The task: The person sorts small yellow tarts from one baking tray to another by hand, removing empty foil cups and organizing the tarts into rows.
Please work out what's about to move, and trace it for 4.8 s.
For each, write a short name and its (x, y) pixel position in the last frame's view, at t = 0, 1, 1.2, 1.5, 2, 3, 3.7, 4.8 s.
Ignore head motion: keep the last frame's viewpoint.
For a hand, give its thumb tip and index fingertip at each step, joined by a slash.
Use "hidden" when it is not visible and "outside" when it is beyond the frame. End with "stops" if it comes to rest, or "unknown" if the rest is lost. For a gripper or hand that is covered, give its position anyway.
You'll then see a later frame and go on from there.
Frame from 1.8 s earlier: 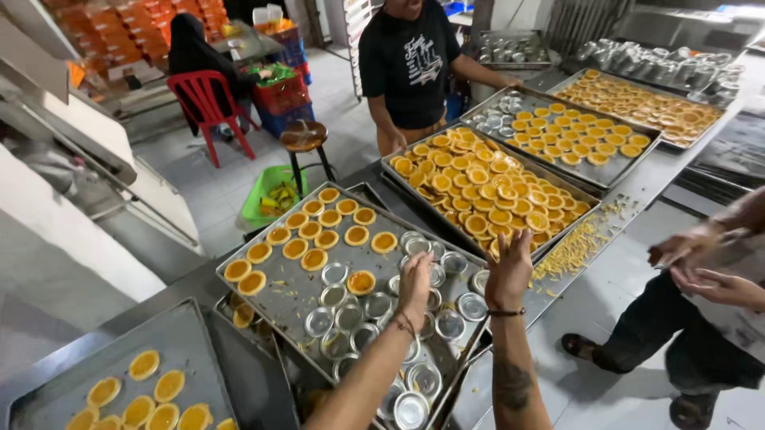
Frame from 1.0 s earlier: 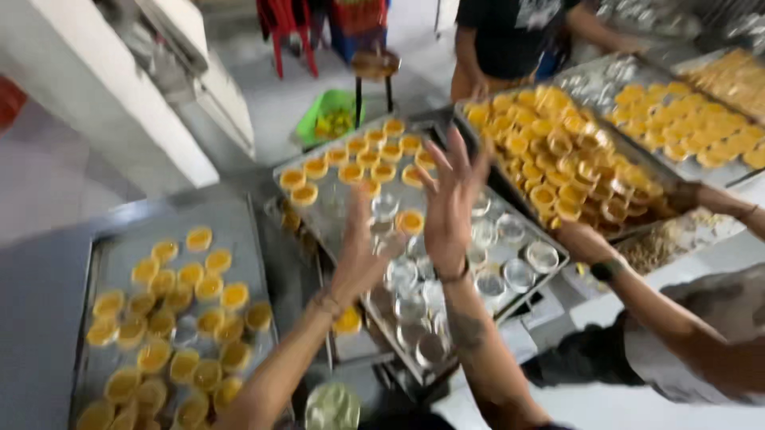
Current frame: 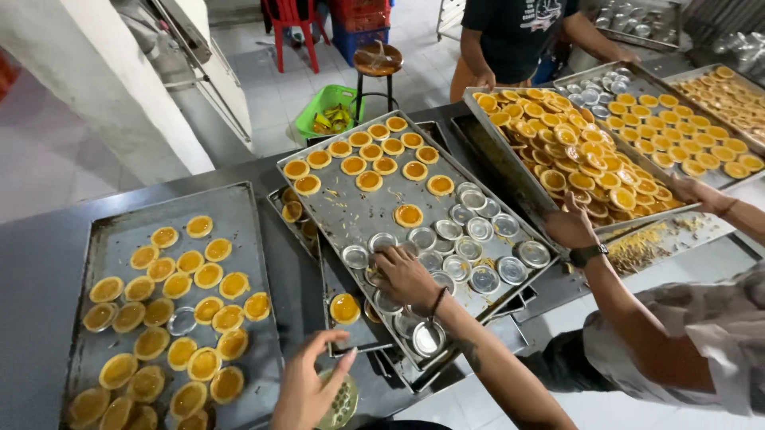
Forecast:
stack of foil tart cups: hidden (384, 270) (385, 275) (359, 234) (373, 232) (393, 281) (418, 286) (429, 267)
stack of foil tart cups: hidden (420, 248) (415, 256) (429, 243) (446, 246) (465, 204) (451, 235) (485, 241)
left hand: (354, 356)/(352, 344) (386, 276)/(380, 268) (395, 298)/(390, 279) (357, 237)/(359, 246) (388, 241)/(385, 228) (413, 284)/(402, 263) (423, 308)/(426, 280) (440, 291)/(439, 267)
right hand: (372, 285)/(370, 264) (405, 268)/(411, 250) (408, 279)/(412, 259) (421, 245)/(419, 244) (419, 269)/(439, 244) (459, 195)/(464, 176) (433, 236)/(446, 218) (469, 242)/(480, 229)

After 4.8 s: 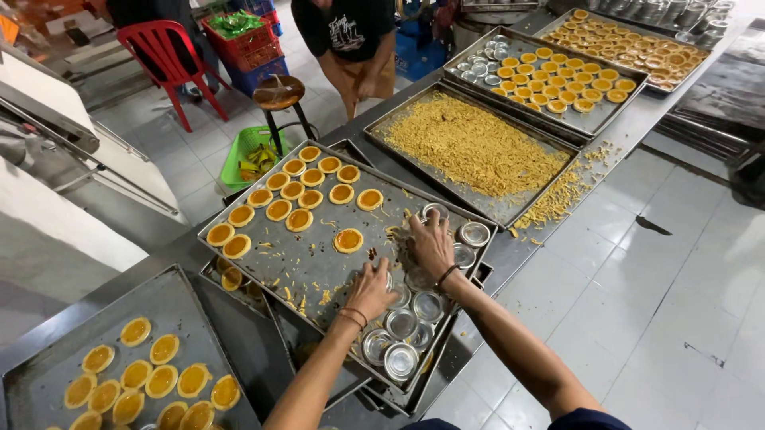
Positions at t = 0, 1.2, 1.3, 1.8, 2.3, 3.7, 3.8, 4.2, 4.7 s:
stack of foil tart cups: (382, 281) (406, 249) (406, 255) (382, 259) (383, 307) (329, 289) (344, 293) (366, 282) (344, 270)
stack of foil tart cups: (424, 236) (461, 245) (453, 251) (438, 274) (427, 279) (418, 274) (411, 276) (401, 274) (446, 237)
left hand: (401, 300)/(392, 277) (421, 266)/(412, 250) (423, 274)/(413, 252) (411, 260)/(396, 254) (423, 345)/(419, 306) (328, 280)/(319, 278) (361, 284)/(348, 286) (384, 279)/(374, 281) (326, 261)/(334, 264)
right hand: (411, 243)/(416, 227) (448, 254)/(450, 237) (445, 276)/(445, 253) (438, 291)/(434, 270) (425, 307)/(415, 276) (405, 290)/(407, 265) (410, 276)/(412, 260) (411, 261)/(400, 252) (442, 237)/(460, 218)

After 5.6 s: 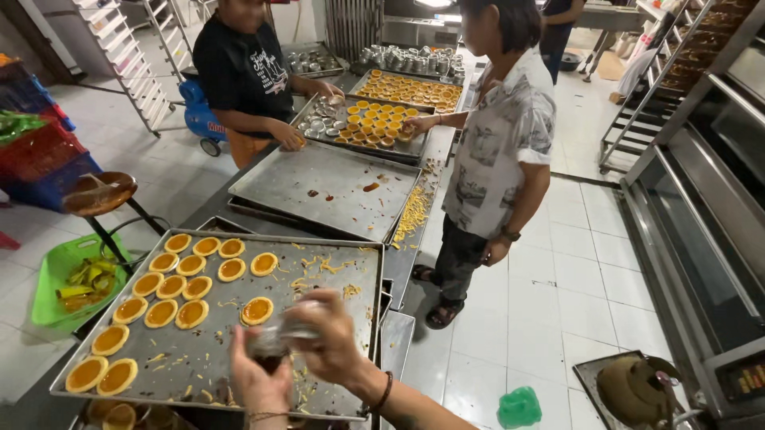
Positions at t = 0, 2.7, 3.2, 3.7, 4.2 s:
stack of foil tart cups: (265, 344) (267, 369) stops
stack of foil tart cups: (301, 325) (312, 345) stops
left hand: (235, 331)/(247, 337) (292, 315)/(274, 330) (520, 378)/(497, 345) outside outside

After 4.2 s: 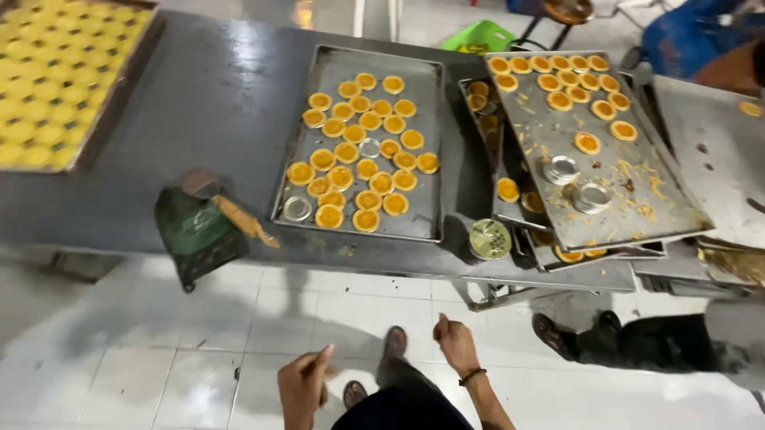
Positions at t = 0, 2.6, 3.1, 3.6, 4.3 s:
plastic drink cup with green patterned lid: (489, 239) (436, 270) (462, 249) (480, 228) (474, 232)
right hand: (441, 320)/(437, 347) (438, 242)/(440, 243) (422, 250)/(458, 204) (450, 234)/(504, 215) (404, 304)/(439, 271)

